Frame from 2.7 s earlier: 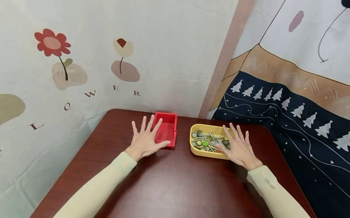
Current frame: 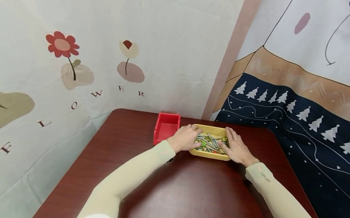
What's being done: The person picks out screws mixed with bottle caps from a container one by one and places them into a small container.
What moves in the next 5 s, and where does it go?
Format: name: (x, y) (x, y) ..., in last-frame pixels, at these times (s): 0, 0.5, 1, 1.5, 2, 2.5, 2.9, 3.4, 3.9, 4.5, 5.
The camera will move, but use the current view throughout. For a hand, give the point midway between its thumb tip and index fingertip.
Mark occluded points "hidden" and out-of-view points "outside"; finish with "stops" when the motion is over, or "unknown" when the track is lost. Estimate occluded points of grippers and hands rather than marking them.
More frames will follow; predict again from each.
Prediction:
silver screw: hidden hidden hidden hidden hidden hidden hidden (214, 137) (208, 132) (192, 124) (178, 120)
left hand: (197, 138) (208, 140) (215, 141) (215, 144) (214, 144) (214, 143) (210, 145) (209, 140) (202, 134) (189, 126) (174, 121)

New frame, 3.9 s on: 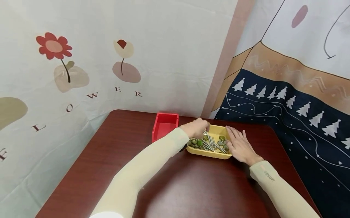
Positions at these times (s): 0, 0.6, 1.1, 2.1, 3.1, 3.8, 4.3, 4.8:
silver screw: (207, 131) (190, 124) (176, 119) (174, 131) hidden hidden hidden (173, 130)
left hand: (201, 133) (187, 125) (172, 120) (168, 126) (184, 121) (199, 131) (206, 139) (206, 145)

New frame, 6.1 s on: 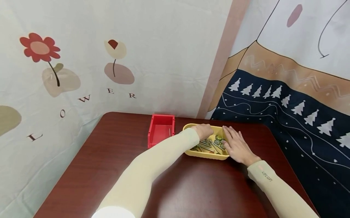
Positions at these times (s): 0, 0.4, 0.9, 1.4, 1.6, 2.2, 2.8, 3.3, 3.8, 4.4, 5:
silver screw: hidden hidden (204, 130) (196, 127) (191, 125) (178, 121) (163, 118) (163, 124) (165, 130) (168, 134) (168, 134)
left hand: (202, 138) (202, 136) (201, 132) (193, 127) (189, 126) (177, 121) (162, 120) (160, 125) (160, 129) (163, 121) (170, 120)

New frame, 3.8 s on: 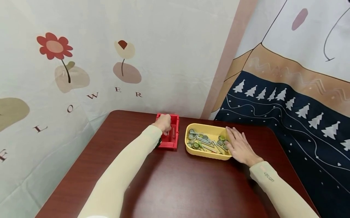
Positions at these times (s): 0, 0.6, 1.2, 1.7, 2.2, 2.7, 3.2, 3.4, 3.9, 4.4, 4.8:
left hand: (164, 128) (167, 120) (174, 119) (184, 125) (196, 133) (206, 139) (213, 148) (212, 148) (214, 149) (211, 147) (205, 146)

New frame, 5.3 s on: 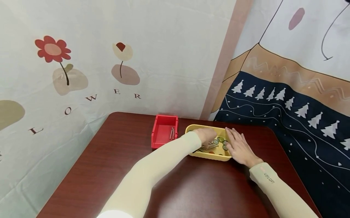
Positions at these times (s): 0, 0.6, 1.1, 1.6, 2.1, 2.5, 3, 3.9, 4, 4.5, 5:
silver screw: hidden (211, 140) (209, 137) (204, 132) (197, 127) (189, 125) (178, 123) (168, 126) (168, 126) (169, 130) (170, 134)
left hand: (204, 146) (203, 141) (204, 139) (201, 133) (194, 128) (186, 126) (175, 123) (165, 126) stops

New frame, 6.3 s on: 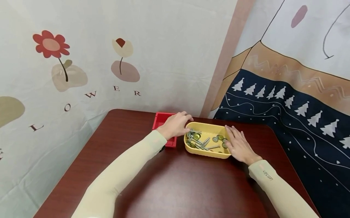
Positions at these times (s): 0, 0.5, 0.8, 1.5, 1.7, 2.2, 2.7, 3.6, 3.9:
silver screw: (214, 147) (214, 147) (214, 147) hidden hidden hidden (215, 144) (207, 137) hidden
left hand: (187, 126) (200, 132) (205, 135) (208, 146) (208, 146) (211, 146) (211, 142) (203, 138) (201, 133)

